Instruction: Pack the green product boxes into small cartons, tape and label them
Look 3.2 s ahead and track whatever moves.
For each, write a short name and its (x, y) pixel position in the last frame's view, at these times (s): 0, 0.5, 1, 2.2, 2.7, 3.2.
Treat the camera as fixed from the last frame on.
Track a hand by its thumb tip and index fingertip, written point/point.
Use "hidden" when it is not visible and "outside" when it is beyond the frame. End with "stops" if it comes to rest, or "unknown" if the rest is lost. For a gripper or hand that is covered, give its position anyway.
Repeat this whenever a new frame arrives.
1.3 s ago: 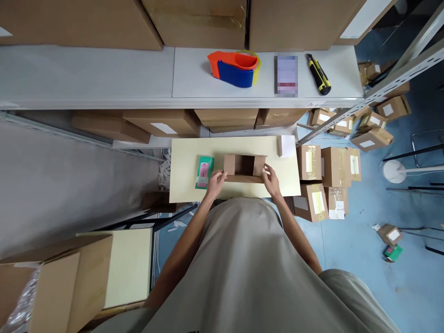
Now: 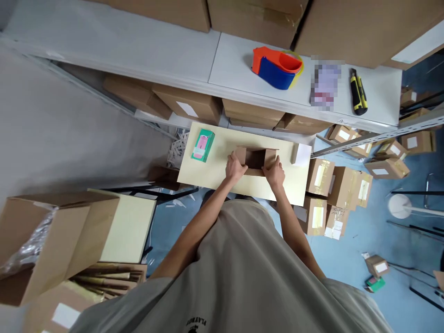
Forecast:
small open brown carton: (255, 161) (166, 195) (90, 260) (20, 298) (35, 293) (84, 261)
clear plastic cushioning wrap: (32, 245) (32, 245) (32, 245) outside (23, 283) (93, 253)
left hand: (246, 166)/(235, 151) (145, 216)/(144, 213) (86, 286)/(83, 286) outside (14, 312)/(45, 291) (89, 272)/(74, 273)
right hand: (262, 167)/(277, 156) (187, 188)/(192, 187) (98, 241)/(105, 238) outside outside (97, 242)/(94, 240)

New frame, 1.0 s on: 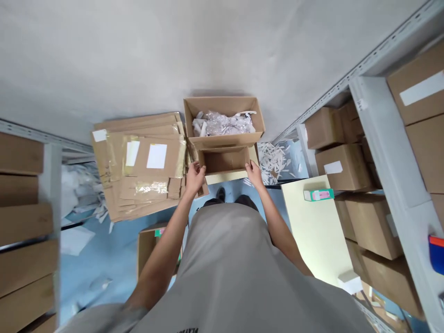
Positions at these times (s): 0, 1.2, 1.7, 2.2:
small open brown carton: (225, 160) (223, 148) (223, 153) (225, 158)
clear plastic cushioning wrap: (221, 124) (230, 109) (231, 145) (225, 157)
left hand: (205, 166)/(200, 162) (215, 140)/(206, 131) (216, 151)/(216, 152) (216, 164)/(208, 151)
right hand: (246, 163)/(244, 163) (237, 110)/(240, 102) (243, 138)/(249, 124) (239, 159)/(235, 154)

